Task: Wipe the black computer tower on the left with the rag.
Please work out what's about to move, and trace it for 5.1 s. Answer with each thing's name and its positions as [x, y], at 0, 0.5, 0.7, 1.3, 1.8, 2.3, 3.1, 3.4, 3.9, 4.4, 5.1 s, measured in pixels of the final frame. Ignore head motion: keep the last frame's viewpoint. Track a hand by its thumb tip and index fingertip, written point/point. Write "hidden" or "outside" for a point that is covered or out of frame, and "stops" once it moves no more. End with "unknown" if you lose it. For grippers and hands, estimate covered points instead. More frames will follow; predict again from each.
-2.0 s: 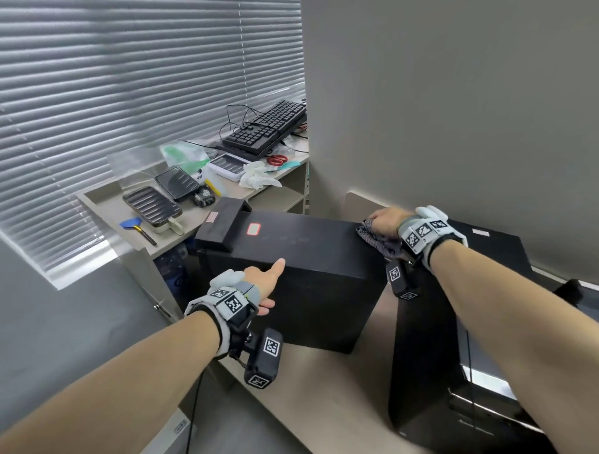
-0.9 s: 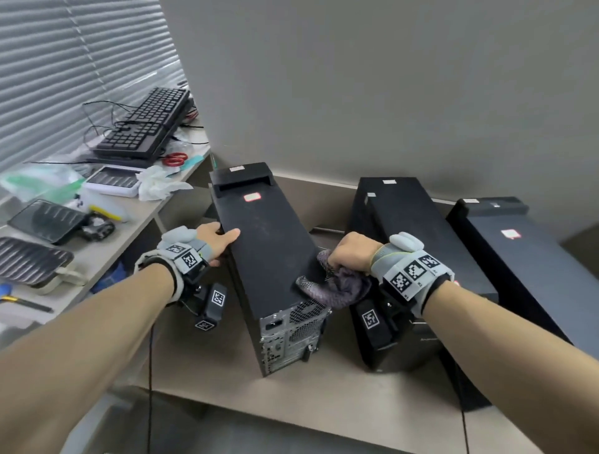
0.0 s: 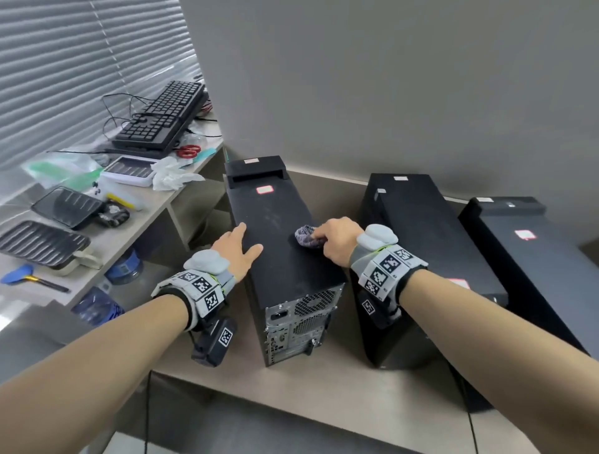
purple-grey rag: [308, 237] [298, 246] [286, 281] [301, 326] [279, 329] [305, 320] [328, 297] [297, 290] [299, 311] [281, 316] [300, 350]
left hand: [258, 244]/[239, 221] [241, 265]/[252, 250] [240, 284]/[254, 259] [242, 296]/[256, 266] [238, 291]/[257, 277] [242, 293]/[260, 281] [240, 307]/[259, 265] [238, 307]/[259, 265] [238, 314]/[262, 268] stops
right hand: [330, 244]/[310, 239] [312, 269]/[300, 260] [309, 297]/[292, 294] [300, 319]/[307, 319] [289, 326]/[284, 324] [304, 331]/[299, 315] [332, 290]/[332, 290] [302, 296]/[295, 285] [306, 318]/[297, 307] [281, 325]/[285, 315] [293, 342]/[303, 338]

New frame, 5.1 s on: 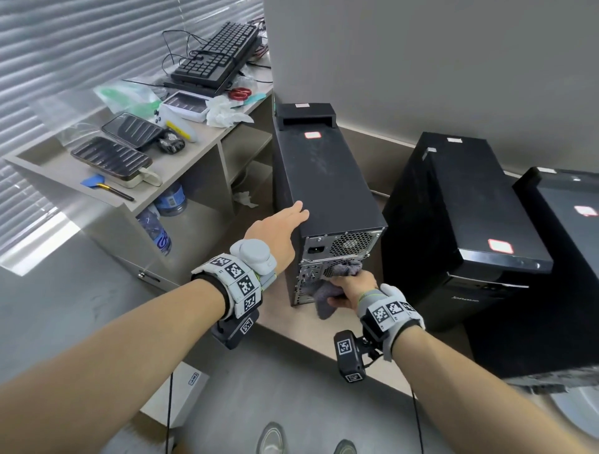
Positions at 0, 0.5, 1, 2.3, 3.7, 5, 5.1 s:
black computer tower with top handle: [326, 197] [326, 197] [327, 196] [329, 198] [325, 198] [313, 194] [313, 195]
purple-grey rag: [330, 288] [311, 280] [311, 262] [357, 254] [362, 249] [306, 268] [293, 272]
right hand: [325, 280]/[335, 279] [333, 263]/[333, 271] [321, 245]/[320, 256] [370, 253]/[373, 246] [380, 234]/[387, 235] [315, 253]/[318, 259] [304, 260]/[307, 269]

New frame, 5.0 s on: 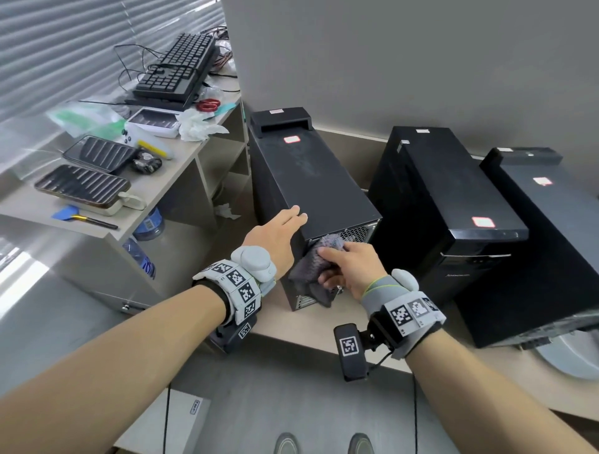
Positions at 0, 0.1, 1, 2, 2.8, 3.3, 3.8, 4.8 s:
purple-grey rag: [314, 270] [300, 276] [324, 276] [302, 300] [303, 302] [308, 307] [296, 313] [299, 295]
right hand: [320, 254]/[323, 259] [309, 262]/[314, 271] [335, 271]/[336, 274] [313, 289]/[311, 287] [311, 290]/[309, 295] [320, 296]/[323, 295] [308, 303]/[302, 301] [316, 282]/[311, 285]

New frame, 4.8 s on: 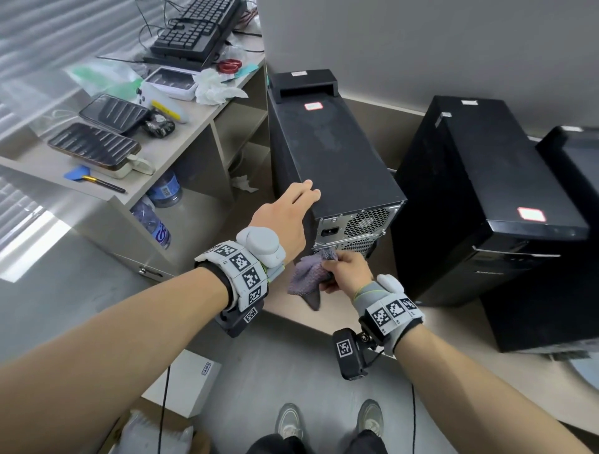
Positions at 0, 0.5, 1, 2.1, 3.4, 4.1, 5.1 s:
black computer tower with top handle: [334, 173] [334, 174] [334, 175] [348, 175] stops
purple-grey rag: [308, 277] [314, 282] [352, 294] [349, 292] [337, 266] [347, 275] [344, 291]
left hand: [291, 220]/[315, 192] [291, 220]/[314, 191] [292, 222]/[315, 195] [303, 226]/[318, 198] [297, 226]/[315, 198] stops
right hand: [327, 266]/[321, 268] [331, 274]/[324, 275] [361, 285]/[356, 284] [364, 281]/[364, 283] [360, 252]/[363, 253] [365, 263]/[365, 264] [353, 281]/[353, 279]

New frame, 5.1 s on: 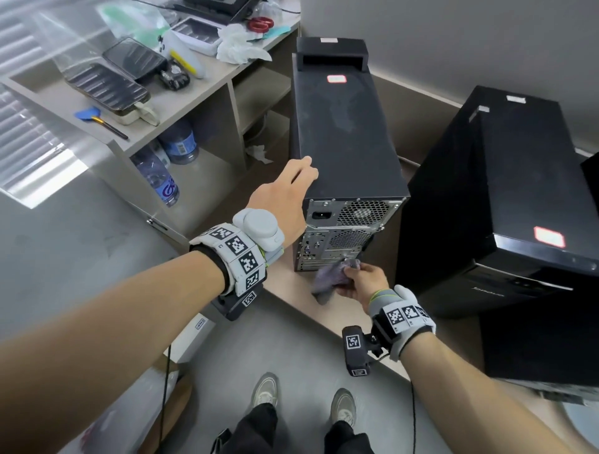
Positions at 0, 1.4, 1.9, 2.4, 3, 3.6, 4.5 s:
black computer tower with top handle: [346, 155] [334, 156] [331, 155] [334, 155] [334, 155] [343, 157] [348, 154]
purple-grey rag: [330, 279] [294, 281] [303, 274] [304, 265] [301, 266] [359, 295] [381, 239]
left hand: [287, 206]/[312, 177] [280, 204]/[312, 177] [280, 205]/[310, 176] [280, 206]/[310, 176] [280, 206]/[310, 176] [286, 206]/[312, 180] [284, 192]/[311, 172]
right hand: [343, 271]/[343, 269] [313, 269]/[313, 264] [321, 266]/[327, 265] [314, 264]/[318, 260] [330, 262]/[331, 260] [370, 285]/[372, 277] [392, 234]/[397, 233]

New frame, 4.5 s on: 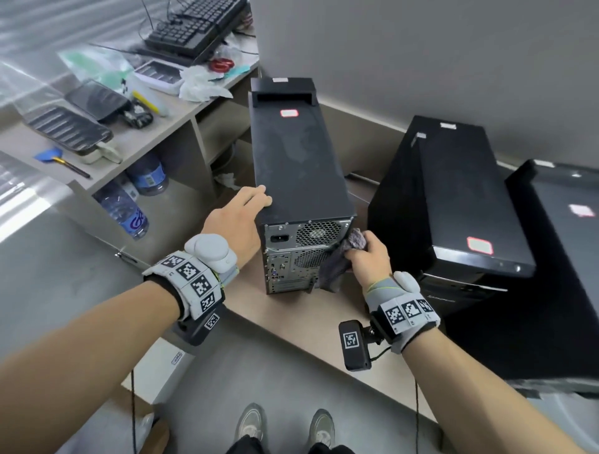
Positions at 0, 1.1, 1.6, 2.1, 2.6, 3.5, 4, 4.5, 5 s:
black computer tower with top handle: [299, 185] [274, 195] [270, 192] [274, 190] [254, 189] [240, 184] [250, 181] stops
purple-grey rag: [339, 259] [290, 253] [293, 237] [285, 241] [284, 241] [225, 232] [188, 256] [215, 239] [255, 216]
left hand: [244, 223]/[268, 203] [213, 202]/[220, 182] [222, 194]/[185, 168] [248, 241]/[236, 190] [190, 215]/[189, 173] [150, 212]/[169, 186] [154, 209]/[168, 183] [157, 197]/[170, 188] [167, 192]/[167, 190]
right hand: [348, 255]/[352, 253] [287, 234]/[284, 225] [292, 227]/[288, 220] [287, 232]/[288, 221] [286, 225]/[285, 220] [223, 218]/[227, 214] [193, 242]/[198, 235] [227, 224]/[230, 216] [263, 203]/[265, 195]

